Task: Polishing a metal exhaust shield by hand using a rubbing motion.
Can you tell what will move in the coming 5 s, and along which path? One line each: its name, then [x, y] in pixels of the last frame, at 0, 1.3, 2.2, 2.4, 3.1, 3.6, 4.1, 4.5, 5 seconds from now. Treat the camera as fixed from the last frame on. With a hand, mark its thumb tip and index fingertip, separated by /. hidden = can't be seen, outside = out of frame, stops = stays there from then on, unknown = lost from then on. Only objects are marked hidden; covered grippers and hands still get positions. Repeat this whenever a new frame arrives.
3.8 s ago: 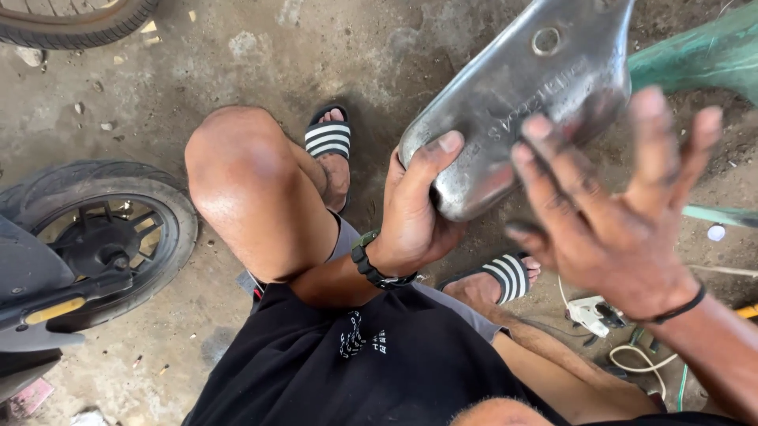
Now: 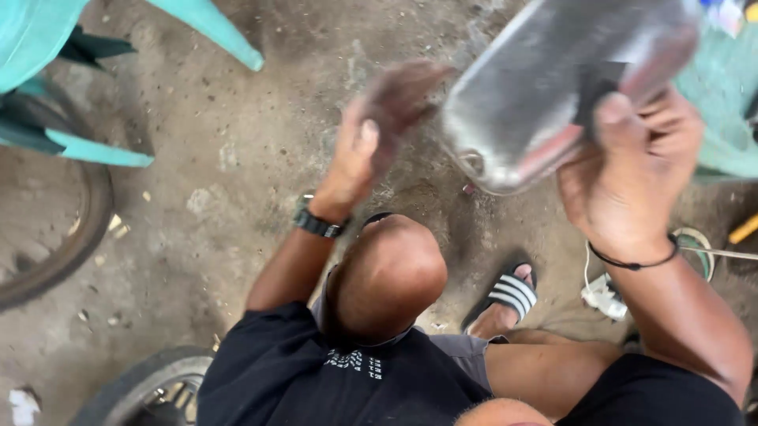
silver metal exhaust shield: [559, 85] [642, 332] [566, 281] [556, 287] [578, 325] [582, 332] [592, 326] [585, 319] [592, 323]
small dark sandpaper piece: [598, 88] [719, 356] [523, 297] [591, 279] [598, 295] [594, 312] [602, 311] [608, 309] [617, 308]
left hand: [365, 112]/[403, 69] [619, 375]/[621, 318] [515, 308]/[517, 314] [511, 316]/[516, 275] [531, 343]/[537, 308] [546, 349]/[549, 317] [558, 344]/[562, 311] [549, 335]/[556, 307] [554, 346]/[561, 309]
right hand: [611, 108]/[609, 103] [701, 365]/[753, 346] [553, 345]/[552, 294] [529, 357]/[558, 282] [540, 376]/[571, 299] [547, 382]/[581, 320] [555, 393]/[584, 325] [561, 380]/[601, 315] [567, 382]/[594, 307]

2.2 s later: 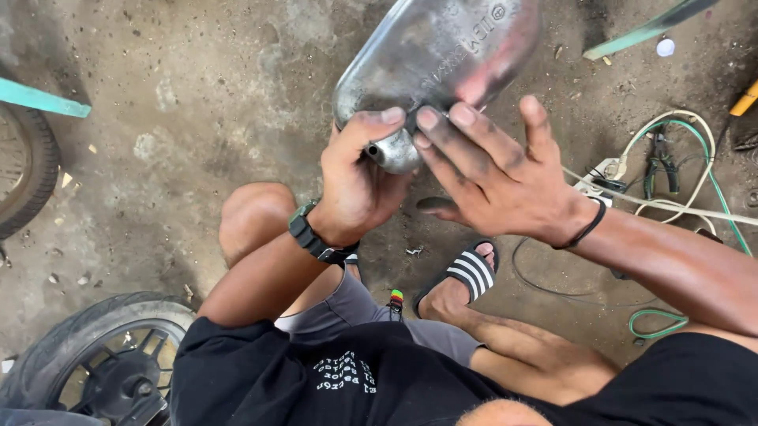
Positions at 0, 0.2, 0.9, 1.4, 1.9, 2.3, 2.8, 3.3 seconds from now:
silver metal exhaust shield: [442, 59] [430, 68] [467, 116] [487, 139] [496, 128] [487, 122] [490, 117] [499, 116]
small dark sandpaper piece: [418, 118] [485, 69] [505, 97] [520, 139] [525, 131] [529, 124] [535, 114] [529, 103]
left hand: [396, 116]/[398, 122] [379, 113]/[391, 75] [412, 146]/[423, 112] [441, 162]/[453, 137] [456, 155]/[463, 122] [446, 148]/[457, 121] [447, 154]/[456, 114] [405, 133]/[457, 104]
right hand: [466, 174]/[448, 104] [440, 193]/[455, 90] [463, 221]/[480, 116] [485, 241]/[508, 154] [487, 243]/[505, 150] [492, 227]/[520, 131] [496, 223]/[512, 126] [491, 217]/[513, 133]

